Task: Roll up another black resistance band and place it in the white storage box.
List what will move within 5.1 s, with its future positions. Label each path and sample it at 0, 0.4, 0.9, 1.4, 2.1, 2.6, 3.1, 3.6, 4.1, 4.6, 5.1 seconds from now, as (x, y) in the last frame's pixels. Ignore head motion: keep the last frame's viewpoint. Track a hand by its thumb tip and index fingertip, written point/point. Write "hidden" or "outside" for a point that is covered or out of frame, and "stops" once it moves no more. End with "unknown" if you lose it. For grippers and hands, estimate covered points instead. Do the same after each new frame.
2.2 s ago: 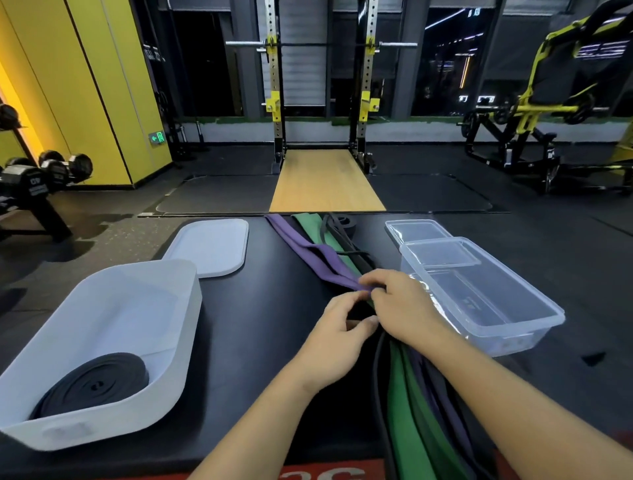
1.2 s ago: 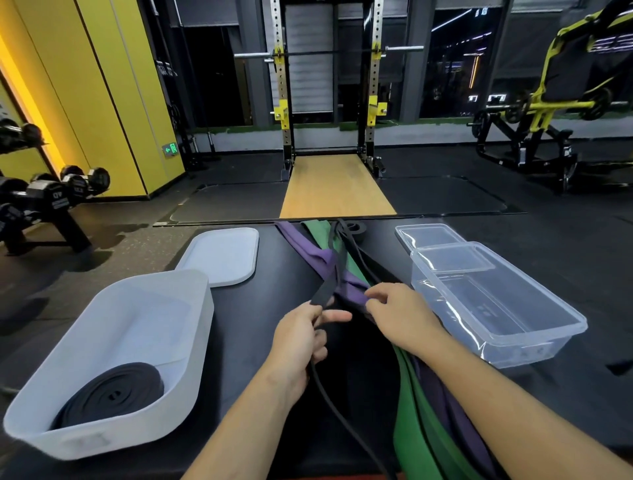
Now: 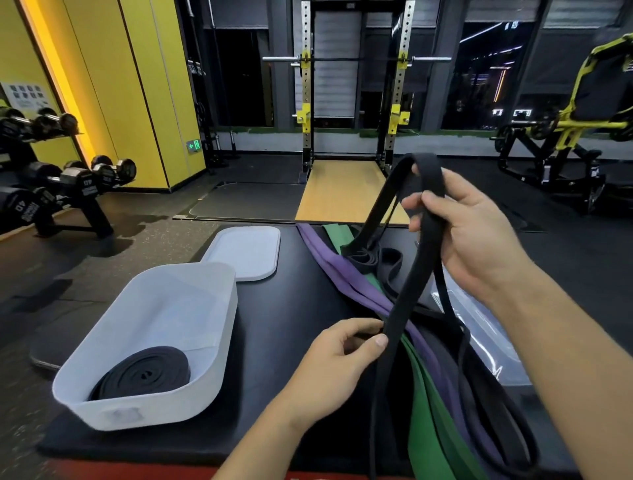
thin black resistance band: (442, 287) (372, 312) (423, 240) (309, 257) (337, 315) (302, 356) (317, 331) (327, 294) (320, 296) (302, 289) (253, 271)
wide black resistance band: (415, 277) (347, 360) (365, 419) (365, 419) (365, 419) (365, 419) (365, 419) (365, 419) (365, 419) (365, 419) (337, 401)
left hand: (383, 337)/(387, 321) (319, 304)/(343, 309) (371, 309)/(333, 259) (290, 242)/(304, 252) (322, 259)/(333, 295) (333, 296)/(339, 283) (306, 287)/(297, 288) (313, 325)/(325, 319) (369, 340)/(328, 274) (318, 306)/(322, 293) (272, 291)/(264, 300)
right hand: (420, 198)/(408, 173) (350, 271)/(358, 314) (412, 188)/(396, 212) (334, 231)/(331, 234) (349, 251)/(365, 280) (319, 352)/(307, 352) (341, 342)/(334, 287) (326, 295)/(325, 301) (335, 281)/(323, 273) (323, 316)/(310, 274) (287, 330)/(266, 326)

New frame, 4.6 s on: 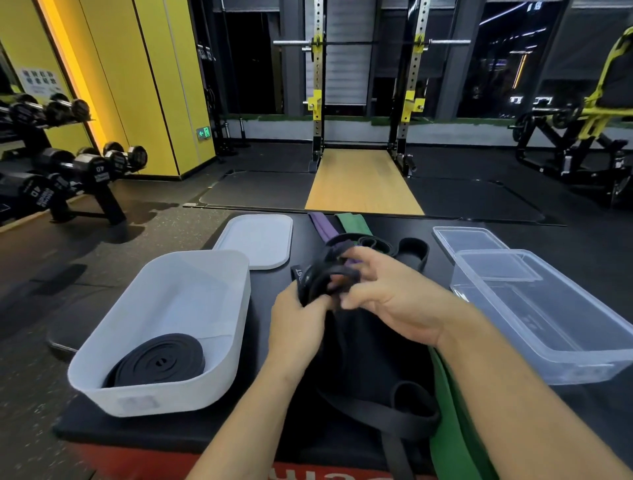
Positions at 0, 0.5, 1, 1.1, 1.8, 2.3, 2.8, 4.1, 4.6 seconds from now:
thin black resistance band: (321, 279) (271, 259) (283, 260) (288, 264) (312, 299) (315, 307) (325, 330) (318, 279) (308, 286)
wide black resistance band: (381, 414) (356, 395) (380, 380) (391, 375) (402, 397) (401, 370) (397, 378) stops
left hand: (335, 297)/(339, 284) (289, 281)/(281, 289) (300, 283)/(294, 281) (305, 294)/(295, 291) (363, 312)/(333, 303) (353, 316)/(322, 313) (312, 339)/(347, 297) (334, 339)/(325, 348) (333, 352)/(351, 353)
right hand: (342, 307)/(328, 264) (302, 321)/(281, 316) (366, 323)/(358, 310) (390, 314)/(380, 300) (357, 269)/(344, 264) (383, 317)/(385, 307) (345, 335)/(345, 295) (350, 246)/(361, 230) (310, 303)/(340, 316)

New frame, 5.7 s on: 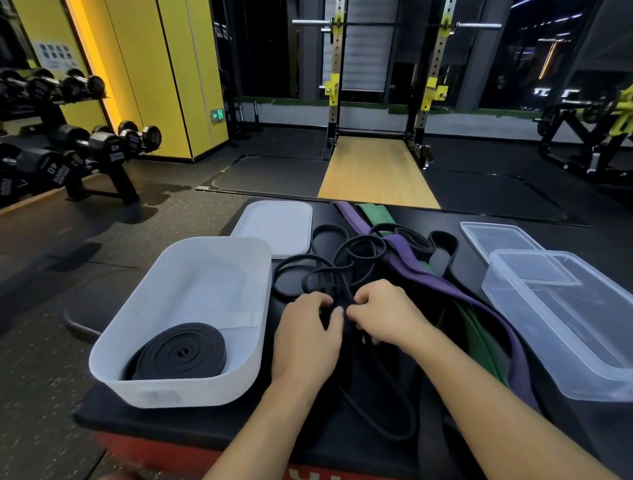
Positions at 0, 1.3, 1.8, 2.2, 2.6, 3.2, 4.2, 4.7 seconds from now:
thin black resistance band: (341, 292) (361, 297) (375, 274) (354, 297) (356, 282) (383, 251) (389, 277) (348, 306)
left hand: (337, 306)/(337, 299) (362, 320)/(363, 306) (358, 240)/(364, 226) (355, 266)/(356, 254) (365, 266)/(372, 243) (342, 253)/(346, 249) (359, 303)/(382, 274) (330, 240)/(338, 265)
right hand: (353, 311)/(365, 320) (357, 286)/(357, 278) (372, 281)/(374, 271) (371, 321)/(368, 308) (356, 272)/(357, 284) (402, 268)/(405, 259) (400, 288)/(399, 283) (370, 302)/(357, 290)

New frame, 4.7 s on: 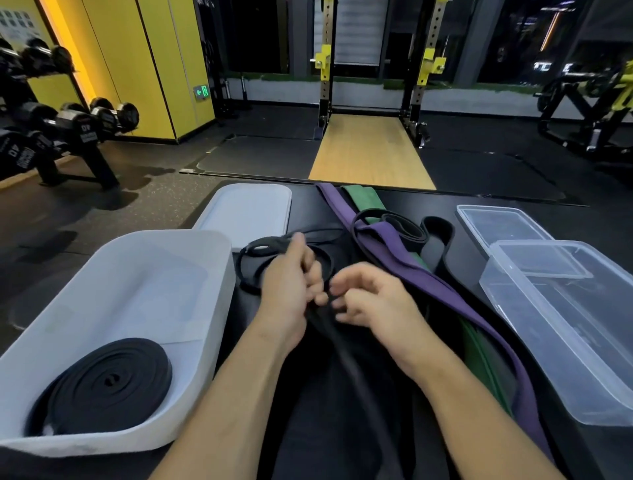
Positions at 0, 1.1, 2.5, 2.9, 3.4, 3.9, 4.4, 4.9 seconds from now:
thin black resistance band: (321, 312) (348, 290) (368, 259) (390, 263) (411, 247) (394, 253) (390, 272) (322, 298)
left hand: (301, 232)/(308, 263) (349, 259)/(361, 255) (278, 237)/(285, 227) (299, 236)/(284, 220) (298, 273)/(285, 217) (378, 301)/(373, 300) (413, 343)/(404, 324) (330, 239)/(341, 244)
right hand: (347, 307)/(332, 292) (336, 311)/(321, 286) (377, 274)/(386, 290) (414, 233)/(410, 276) (435, 229)/(418, 277) (424, 226)/(422, 288) (429, 217)/(422, 267) (380, 233)/(367, 242)

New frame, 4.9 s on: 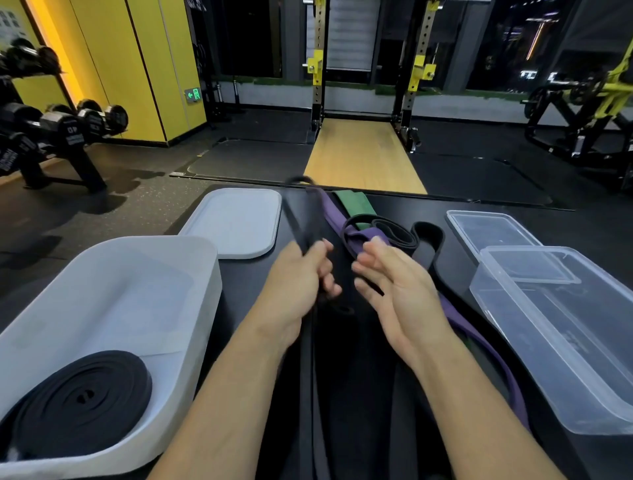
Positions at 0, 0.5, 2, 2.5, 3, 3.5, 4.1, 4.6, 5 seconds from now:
thin black resistance band: (311, 307) (313, 295) (345, 268) (343, 252) (344, 252) (342, 256) (320, 291) (314, 305) (319, 309)
left hand: (319, 245)/(330, 251) (298, 220)/(311, 218) (334, 235)/(289, 205) (324, 290)/(272, 240) (289, 255)/(297, 257) (290, 267)/(297, 230) (328, 306)/(305, 292) (298, 294)/(299, 285) (311, 298)/(310, 263)
right hand: (369, 240)/(356, 249) (311, 388)/(307, 387) (309, 306)/(343, 274) (344, 306)/(354, 282) (346, 308)/(340, 291) (338, 296)/(334, 282) (337, 275)/(342, 282) (318, 319)/(327, 304) (324, 323)/(321, 318)

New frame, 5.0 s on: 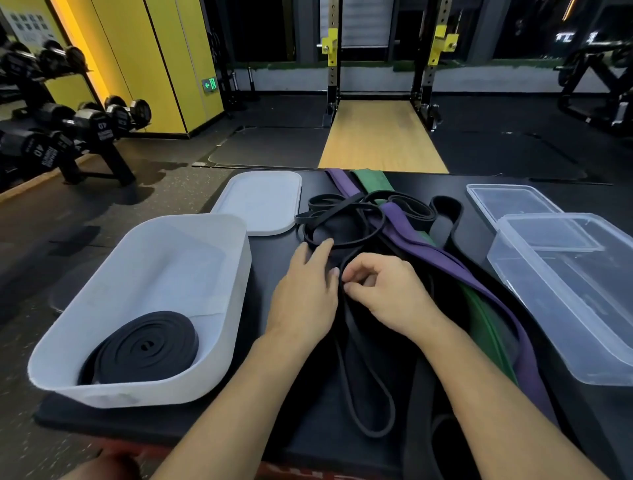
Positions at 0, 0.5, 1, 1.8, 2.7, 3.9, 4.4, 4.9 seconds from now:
thin black resistance band: (341, 275) (337, 280) (333, 275) (339, 299) (335, 297) (350, 297) (338, 304) (333, 296)
left hand: (333, 266)/(331, 234) (331, 300)/(336, 293) (328, 301)/(330, 298) (335, 306)/(338, 306) (334, 306)/(332, 300) (324, 308)/(340, 284) (335, 313)/(333, 300) (324, 300)/(332, 290)
right hand: (346, 288)/(343, 283) (343, 298)/(334, 282) (329, 321)/(336, 306) (340, 312)/(358, 326) (340, 319)/(336, 318) (366, 297)/(378, 299) (356, 308)/(341, 297) (337, 318)/(326, 303)

